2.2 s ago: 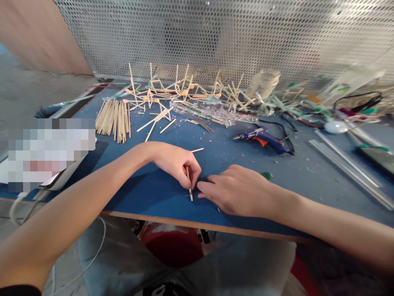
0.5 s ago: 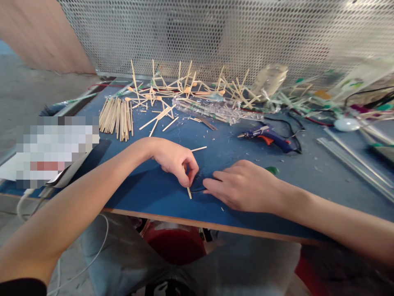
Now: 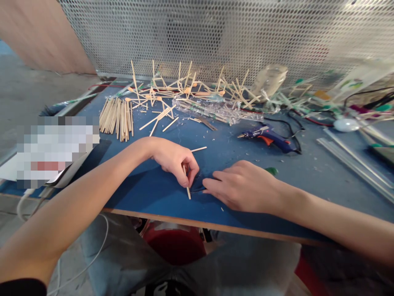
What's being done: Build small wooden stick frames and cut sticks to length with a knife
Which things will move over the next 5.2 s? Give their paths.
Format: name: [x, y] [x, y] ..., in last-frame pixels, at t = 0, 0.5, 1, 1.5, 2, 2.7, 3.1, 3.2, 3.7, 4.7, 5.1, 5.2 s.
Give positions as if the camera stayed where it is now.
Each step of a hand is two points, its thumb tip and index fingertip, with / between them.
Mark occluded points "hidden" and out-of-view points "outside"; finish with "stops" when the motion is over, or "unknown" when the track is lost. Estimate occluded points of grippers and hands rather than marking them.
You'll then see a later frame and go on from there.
short wooden stick: [187, 183] [187, 182] [187, 182] [187, 182] [187, 182] [188, 182] [189, 182] [189, 183] [188, 183] [189, 182] [193, 180] [196, 180]
green utility knife: [233, 182] [235, 182] [245, 190] [233, 188] [235, 186] [234, 188] [232, 189] [238, 186] [236, 190] [238, 180] stops
left hand: [188, 187]/[187, 187] [188, 188]/[186, 188] [189, 190]/[187, 189] [189, 189]/[187, 189] [188, 189]/[188, 189] [188, 190]/[190, 190] [189, 190]/[190, 190] [189, 190]/[190, 190] [189, 190]/[190, 191] [190, 190]/[189, 190] [194, 187]/[193, 187] [196, 187]/[196, 186]
right hand: [207, 190]/[213, 188] [208, 191]/[214, 190] [222, 190]/[220, 196] [210, 190]/[209, 193] [210, 191]/[211, 193] [207, 191]/[209, 193] [208, 190]/[210, 191] [206, 193]/[211, 194] [209, 191]/[212, 193] [209, 190]/[217, 189] [213, 191]/[222, 191] [216, 192]/[225, 191]

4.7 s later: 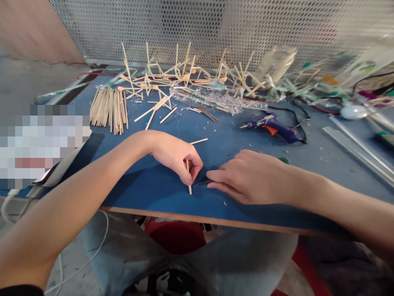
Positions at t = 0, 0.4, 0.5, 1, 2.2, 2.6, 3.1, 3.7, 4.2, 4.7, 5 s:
short wooden stick: [189, 177] [193, 174] [196, 174] [200, 180] [195, 184] stops
left hand: [190, 186]/[189, 185] [194, 182]/[193, 182] [197, 182]/[196, 181] [202, 182]/[193, 186] [202, 188]/[193, 190] [202, 189]/[189, 186] [201, 182]/[188, 181] stops
right hand: [211, 184]/[218, 183] [215, 185]/[223, 185] [218, 187]/[227, 185] [220, 189]/[227, 186] [210, 187]/[224, 187] [210, 188]/[224, 188] [209, 188]/[224, 188] [208, 189]/[220, 187] [211, 186]/[222, 182] [212, 188]/[224, 184] [212, 189]/[227, 187]

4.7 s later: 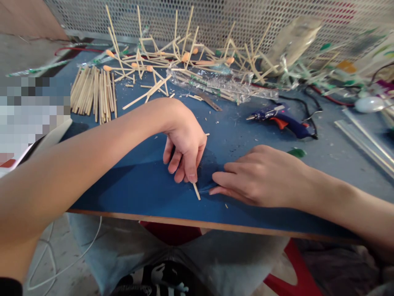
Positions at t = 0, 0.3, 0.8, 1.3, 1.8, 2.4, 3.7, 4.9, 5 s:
short wooden stick: [195, 184] [194, 185] [194, 185] [195, 185] [196, 185] [187, 189] stops
green utility knife: [252, 173] [256, 176] [251, 176] [252, 176] [255, 178] [247, 183] [254, 190] [253, 184] [248, 190]
left hand: [199, 183]/[186, 183] [197, 183]/[185, 183] [199, 184]/[184, 183] [198, 182]/[184, 181] [200, 184]/[185, 182] [189, 189]/[187, 184] stops
right hand: [212, 190]/[225, 183] [213, 192]/[229, 188] [208, 193]/[223, 186] [208, 193]/[224, 190] [212, 192]/[221, 186] [221, 190]/[214, 192] [222, 198]/[215, 203] [221, 198]/[215, 202] [220, 196]/[212, 198]

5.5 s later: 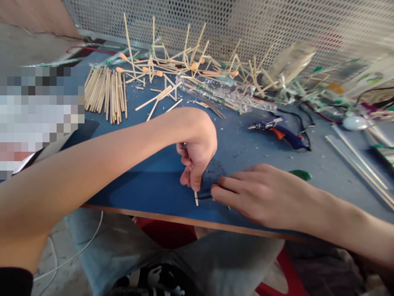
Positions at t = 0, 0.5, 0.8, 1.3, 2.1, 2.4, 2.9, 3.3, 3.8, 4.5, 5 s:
green utility knife: [254, 187] [252, 192] [250, 191] [262, 185] [258, 191] [256, 192] [255, 196] [255, 193] [257, 194] [255, 199] [260, 196]
left hand: [197, 190]/[187, 183] [197, 191]/[189, 184] [202, 186]/[196, 177] [199, 191]/[189, 183] [198, 191]/[185, 184] [200, 188]/[196, 178] [199, 190]/[186, 183] stops
right hand: [226, 195]/[219, 199] [228, 196]/[216, 199] [225, 197]/[214, 199] [225, 194]/[234, 196] [226, 200]/[224, 202] [226, 200]/[221, 201] [226, 201]/[218, 201] [221, 198]/[219, 200] [224, 200]/[223, 201] [226, 200]/[220, 203] [230, 201]/[225, 204]

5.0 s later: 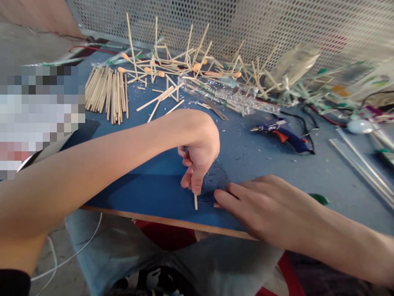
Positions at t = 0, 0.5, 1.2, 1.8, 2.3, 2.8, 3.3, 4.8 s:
green utility knife: [263, 200] [259, 204] [256, 201] [259, 202] [251, 207] [260, 205] [251, 205] [250, 204]
left hand: [199, 194]/[186, 186] [198, 194]/[186, 186] [196, 192]/[195, 183] [196, 197]/[190, 186] stops
right hand: [231, 204]/[226, 207] [227, 207]/[218, 207] [225, 206]/[215, 206] [225, 208]/[217, 208] [222, 206]/[215, 207] [226, 206]/[218, 208] [225, 205]/[218, 208] [223, 207]/[216, 205]

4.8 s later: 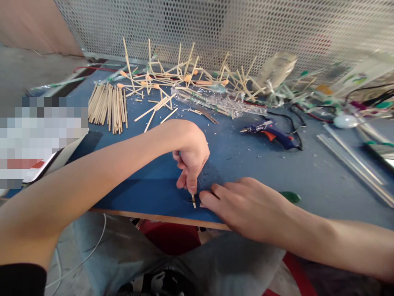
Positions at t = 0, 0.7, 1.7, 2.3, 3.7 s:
short wooden stick: [193, 195] [193, 195] [193, 194] [193, 194] [196, 149]
green utility knife: [243, 199] [241, 198] [253, 198] [242, 192] [302, 173]
left hand: [196, 195]/[184, 187] [194, 194]/[184, 187] [192, 194]/[188, 184] [195, 195]/[185, 186] [199, 156]/[195, 154]
right hand: [218, 204]/[211, 202] [219, 201]/[212, 202] [223, 204]/[214, 203] [215, 204]/[209, 201] [286, 187]/[279, 173]

